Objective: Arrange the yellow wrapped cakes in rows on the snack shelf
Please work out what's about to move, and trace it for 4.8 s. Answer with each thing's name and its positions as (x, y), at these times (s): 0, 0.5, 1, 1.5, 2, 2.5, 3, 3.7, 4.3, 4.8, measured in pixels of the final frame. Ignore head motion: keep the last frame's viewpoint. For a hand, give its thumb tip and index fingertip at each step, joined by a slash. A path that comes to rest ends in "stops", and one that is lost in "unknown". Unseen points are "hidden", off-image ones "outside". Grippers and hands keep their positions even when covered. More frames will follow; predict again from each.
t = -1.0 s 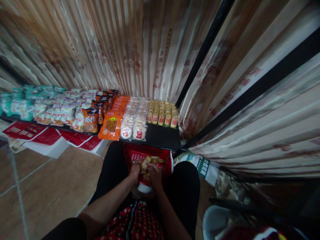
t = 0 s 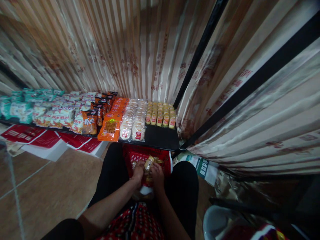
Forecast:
yellow wrapped cake: (149, 163) (150, 161) (152, 160) (153, 161) (152, 159) (152, 157) (153, 155) (158, 149) (162, 142) (165, 137)
left hand: (146, 166)/(147, 164) (145, 165)/(146, 161) (146, 164)/(150, 161) (148, 162)/(151, 162) (152, 161)/(152, 161) (151, 161)/(150, 161) (152, 157)/(153, 157) (156, 152)/(156, 150) (158, 146)/(160, 144) (162, 140)/(164, 138)
right hand: (152, 166)/(153, 163) (152, 164)/(155, 161) (153, 163)/(155, 160) (155, 163)/(155, 159) (157, 163)/(154, 158) (156, 162)/(153, 158) (155, 160)/(158, 155) (161, 154)/(161, 149) (165, 147)/(166, 142) (168, 143)/(169, 137)

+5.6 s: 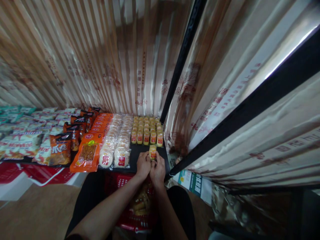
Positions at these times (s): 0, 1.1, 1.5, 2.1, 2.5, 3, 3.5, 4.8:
yellow wrapped cake: (153, 153) (154, 145) stops
left hand: (148, 156)/(151, 153) (150, 148)/(151, 145) (149, 148)/(151, 145) (149, 148)/(151, 143) (150, 149)/(151, 143) (150, 153)/(151, 147) (147, 164)/(152, 165) (127, 197)/(128, 198)
right hand: (154, 161)/(156, 151) (156, 154)/(156, 145) (156, 153)/(156, 146) (156, 153)/(155, 146) (155, 153)/(155, 146) (156, 155)/(155, 148) (152, 165)/(150, 159) (131, 198)/(128, 193)

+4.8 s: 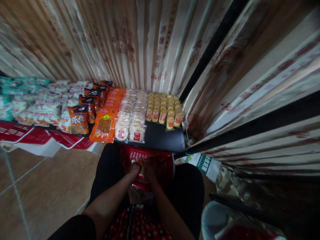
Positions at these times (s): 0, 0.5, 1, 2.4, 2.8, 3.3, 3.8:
right hand: (144, 168)/(141, 164) (140, 167)/(139, 159) (140, 166)/(137, 160) (148, 164)/(145, 160) (148, 164)/(146, 161) (150, 165)/(148, 162) (153, 165)/(150, 163)

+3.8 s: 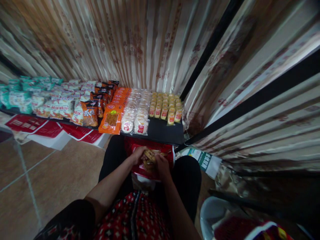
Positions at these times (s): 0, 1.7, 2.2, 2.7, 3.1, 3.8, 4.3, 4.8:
yellow wrapped cake: (150, 156) (160, 162) (159, 159) (156, 157) (157, 154) (161, 146) (164, 135) (164, 127)
left hand: (148, 149)/(149, 152) (159, 169)/(158, 162) (155, 166)/(156, 161) (156, 159)/(156, 158) (155, 155)/(155, 155) (157, 148)/(158, 145) (159, 139)/(160, 136) (159, 132)/(161, 128)

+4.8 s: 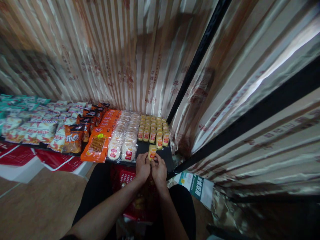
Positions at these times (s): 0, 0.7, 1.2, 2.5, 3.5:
yellow wrapped cake: (152, 153) (152, 146) (152, 143) stops
left hand: (146, 158)/(149, 153) (148, 150)/(149, 147) (148, 147)/(150, 144) (149, 148)/(150, 143) (145, 163)/(148, 161)
right hand: (154, 160)/(154, 154) (154, 154)/(154, 147) (154, 152)/(154, 145) (154, 153)/(152, 148) (149, 166)/(146, 160)

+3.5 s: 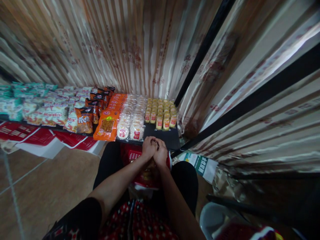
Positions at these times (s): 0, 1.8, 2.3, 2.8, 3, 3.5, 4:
yellow wrapped cake: hidden hidden (138, 173) (144, 169) (145, 167) stops
left hand: (153, 142)/(156, 140) (139, 168)/(138, 167) (140, 167)/(142, 168) (144, 162)/(145, 162) (144, 162)/(145, 160) (143, 160)/(143, 157) (142, 164)/(142, 156)

